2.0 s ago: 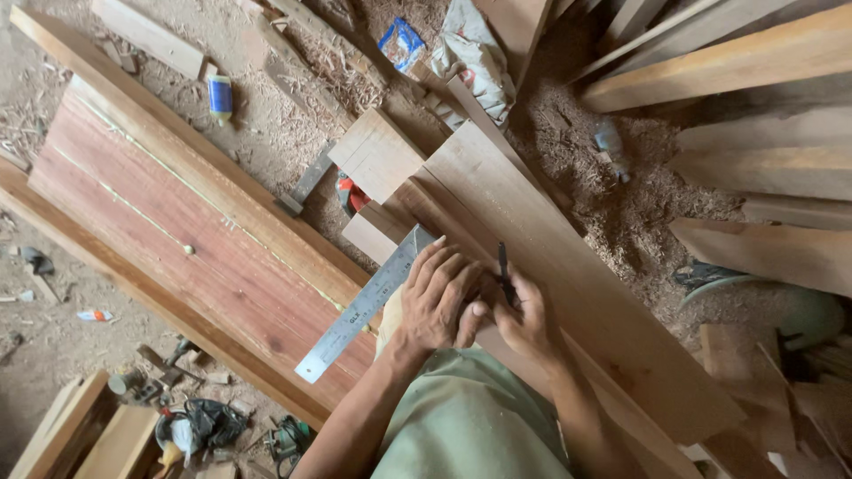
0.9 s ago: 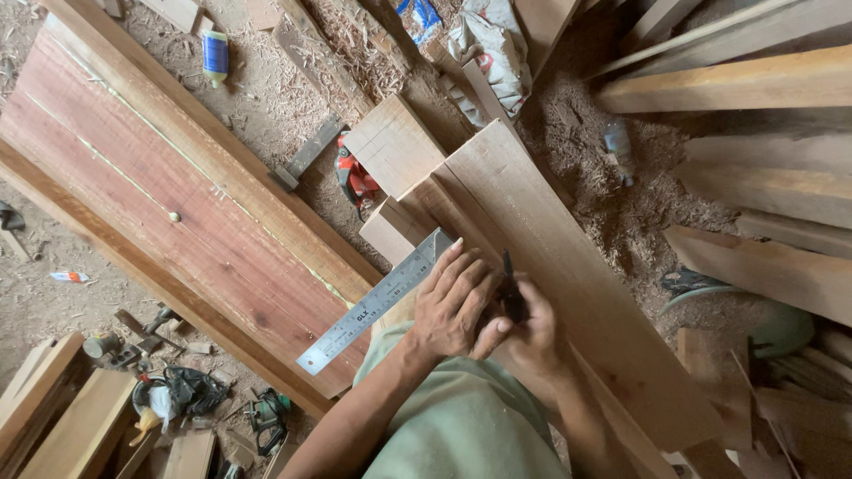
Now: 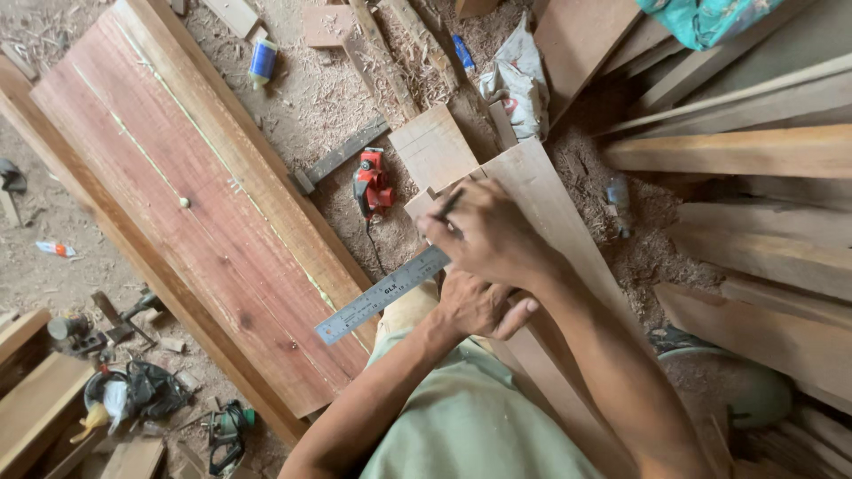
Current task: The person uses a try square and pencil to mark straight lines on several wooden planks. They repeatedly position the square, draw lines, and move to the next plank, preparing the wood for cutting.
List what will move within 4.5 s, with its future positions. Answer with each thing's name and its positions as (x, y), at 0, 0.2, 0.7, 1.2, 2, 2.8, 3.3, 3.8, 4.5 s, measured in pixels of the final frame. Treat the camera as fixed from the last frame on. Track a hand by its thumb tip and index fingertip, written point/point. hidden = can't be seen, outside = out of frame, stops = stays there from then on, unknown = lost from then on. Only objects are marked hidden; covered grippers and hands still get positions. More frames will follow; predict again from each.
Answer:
try square with orange handle: (393, 287) (407, 276) (526, 267) (617, 312) (523, 346) (527, 362) (524, 361) (531, 367) (560, 407)
black pencil: (447, 208) (514, 173) (683, 360) (534, 402) (463, 418) (508, 473) (520, 420) (514, 466) outside
pale wooden plank with reddish knots: (532, 357) (531, 357) (570, 376) (599, 412) (617, 427) (603, 407) (603, 403) (608, 410) (607, 416)
left hand: (532, 305)/(528, 268) (533, 288)/(525, 261) (547, 277)/(540, 276) (612, 283)/(606, 287) (517, 328)/(545, 304) (520, 337)/(553, 313) (519, 336)/(550, 314) (531, 341)/(558, 319) (554, 373)/(587, 359)
right hand: (432, 219)/(442, 221) (496, 179)/(500, 194) (663, 342)/(650, 336) (536, 378)/(554, 376) (467, 389)/(478, 402) (510, 460)/(496, 440) (524, 413)/(527, 397) (523, 456)/(518, 435) (563, 478)/(559, 460)

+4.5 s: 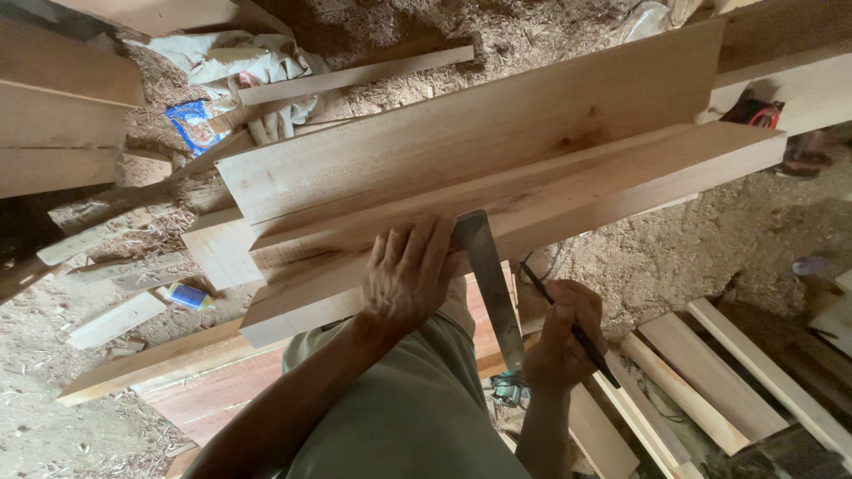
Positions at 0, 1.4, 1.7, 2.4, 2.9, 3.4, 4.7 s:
try square with orange handle: (489, 269) (487, 268) (482, 259) (594, 227) (682, 203) (666, 205) (650, 213)
black pencil: (570, 325) (565, 322) (514, 327) (613, 287) (809, 278) (771, 254) (675, 268)
pale wooden plank with reddish knots: (519, 222) (518, 228) (513, 229) (518, 252) (576, 218) (577, 211) (562, 238)
left hand: (455, 253)/(447, 217) (455, 246)/(444, 212) (451, 245)/(439, 212) (570, 211)/(572, 178) (649, 188)/(645, 147) (633, 194)/(631, 156) (641, 201)/(640, 163)
right hand: (565, 302)/(552, 288) (558, 305)/(547, 293) (491, 309)/(507, 291) (575, 289)/(592, 279) (814, 260)/(800, 237) (780, 244)/(757, 219) (672, 256)/(656, 251)

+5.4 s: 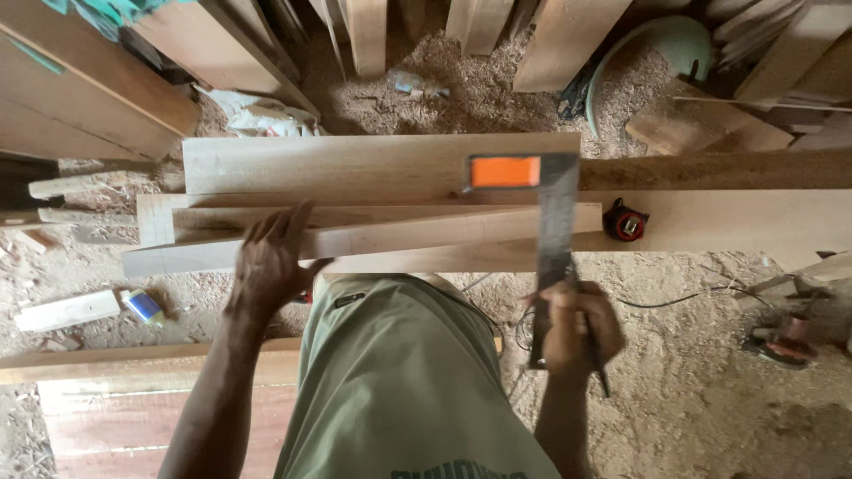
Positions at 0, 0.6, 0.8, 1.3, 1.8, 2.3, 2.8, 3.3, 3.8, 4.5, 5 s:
try square with orange handle: (555, 220) (552, 225) (461, 213) (264, 307) (230, 323) (328, 277) (375, 266) (412, 262) (525, 219) (728, 173) (684, 139)
black pencil: (590, 339) (575, 346) (525, 356) (339, 355) (294, 358) (402, 321) (467, 313) (511, 318) (576, 277) (722, 245) (663, 221)
pale wooden plank with reddish knots: (366, 237) (394, 223) (380, 192) (380, 192) (380, 192) (380, 192) (380, 192) (380, 192) (380, 192) (390, 204) (372, 131)
left hand: (335, 259)/(313, 208) (378, 271)/(357, 217) (355, 257)/(341, 224) (258, 310)/(258, 306) (240, 328)/(241, 324) (335, 282)/(323, 281) (374, 273)/(360, 269) (401, 271)/(385, 270) (457, 234)/(438, 181) (380, 208)/(376, 167) (412, 155)/(372, 121)
right hand: (564, 293)/(560, 297) (550, 301)/(547, 304) (484, 303)/(483, 305) (297, 363)/(313, 358) (257, 375)/(268, 370) (365, 333)/(376, 325) (423, 324)/(433, 318) (461, 321)/(475, 315) (545, 259)/(565, 251) (682, 221)/(715, 225) (630, 190)/(651, 192)

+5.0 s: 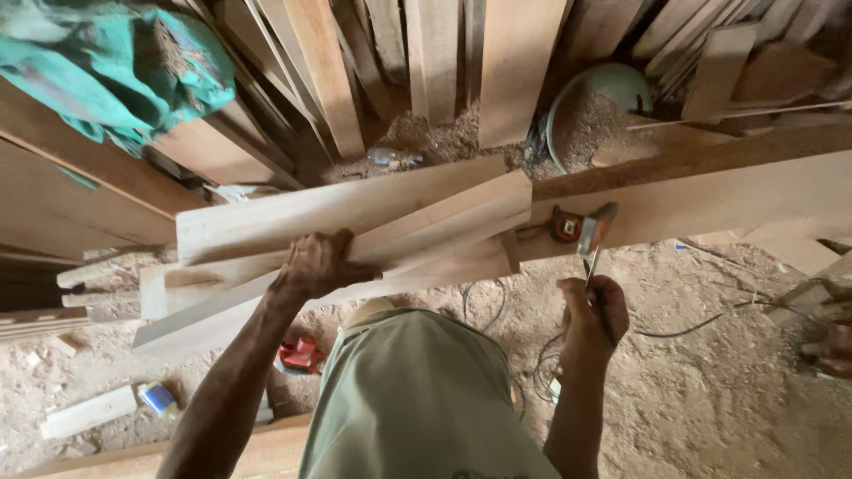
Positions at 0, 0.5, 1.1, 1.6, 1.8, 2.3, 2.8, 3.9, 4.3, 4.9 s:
try square with orange handle: (595, 236) (449, 204) (424, 220) (438, 233) (441, 237) (426, 246) (370, 262) (384, 293) stops
black pencil: (599, 306) (475, 246) (448, 244) (459, 253) (459, 257) (446, 268) (410, 273) (453, 346) (448, 341) (434, 339)
pale wooden plank with reddish knots: (343, 258) (260, 18) (265, 138) (307, 134) (310, 122) (320, 152) stops
left hand: (377, 275)/(342, 251) (228, 80)/(186, 61) (254, 123)/(226, 108) (299, 85)/(285, 88) (317, 78)/(305, 74) (325, 166)/(330, 159) (306, 242)/(321, 239) (420, 363)/(417, 341) (412, 367)/(408, 341) (405, 373)/(408, 346)
right hand: (564, 283)/(583, 282) (454, 235)/(472, 232) (425, 247)/(440, 241) (437, 257)/(452, 249) (439, 260)/(455, 249) (424, 268)/(440, 263) (392, 282)/(400, 266) (429, 348)/(425, 353) (422, 344)/(421, 352) (411, 342)/(411, 348)

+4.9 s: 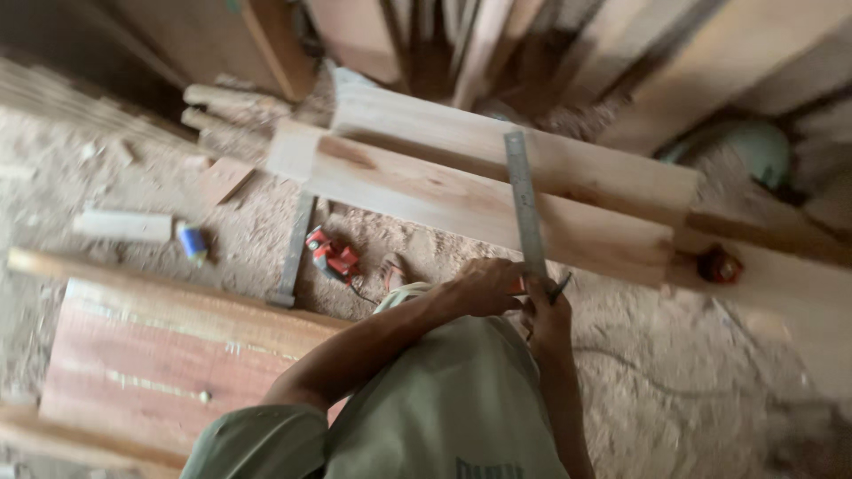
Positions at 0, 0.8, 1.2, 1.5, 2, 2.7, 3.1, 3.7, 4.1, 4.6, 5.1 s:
try square with orange handle: (526, 217) (618, 212) (618, 201) (616, 202) (617, 203) (616, 199) (622, 187) (639, 202) (639, 197) (641, 196) (629, 200)
black pencil: (558, 289) (605, 287) (604, 281) (604, 282) (603, 281) (695, 245) (661, 249) (627, 277) (631, 270) (634, 272) (611, 272)
left hand: (522, 306)/(537, 283) (555, 280)/(605, 255) (551, 277)/(596, 252) (549, 277)/(596, 252) (550, 280)/(597, 254) (540, 277)/(597, 250) (544, 274)/(598, 245) (570, 270)/(622, 251) (575, 276)/(620, 248) (564, 273)/(613, 249) (567, 275)/(617, 246)
right hand: (532, 281)/(527, 285) (585, 271)/(577, 273) (585, 264)/(578, 269) (584, 265)/(577, 269) (583, 266)/(576, 272) (703, 236)/(674, 226) (662, 232)/(647, 231) (606, 266)/(593, 272) (614, 259)/(601, 263) (615, 260)/(602, 268) (600, 260)/(594, 270)

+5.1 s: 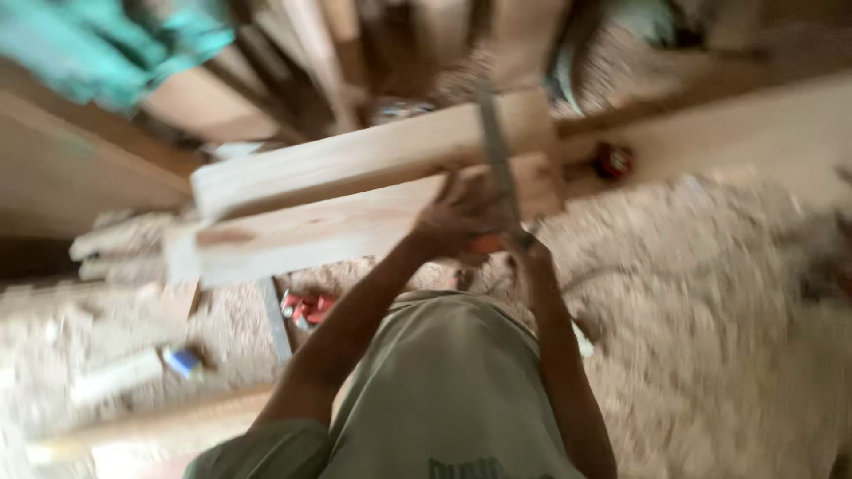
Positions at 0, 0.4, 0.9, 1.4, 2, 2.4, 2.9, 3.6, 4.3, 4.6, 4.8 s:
try square with orange handle: (501, 173) (458, 197) (358, 237) (328, 212) (358, 199) (428, 165) (667, 177) (683, 145) (686, 139) stops
black pencil: (521, 242) (506, 249) (428, 280) (394, 240) (423, 242) (482, 219) (670, 239) (685, 195) (637, 219) (537, 230) (541, 230)
left hand: (484, 265)/(511, 218) (440, 258)/(436, 214) (236, 300)/(223, 276) (217, 367)/(227, 364) (180, 323)/(181, 311) (173, 318)/(184, 305) (178, 280)/(203, 277) (172, 282)/(196, 275) (170, 279)/(193, 273) stops
right hand: (505, 237)/(507, 247) (485, 241)/(485, 243) (411, 275)/(414, 279) (378, 236)/(382, 243) (404, 230)/(405, 233) (465, 207)/(468, 207) (655, 214)/(651, 217) (680, 167)/(664, 174) (625, 201)/(615, 207) (512, 235)/(539, 204) (512, 231)/(539, 199)

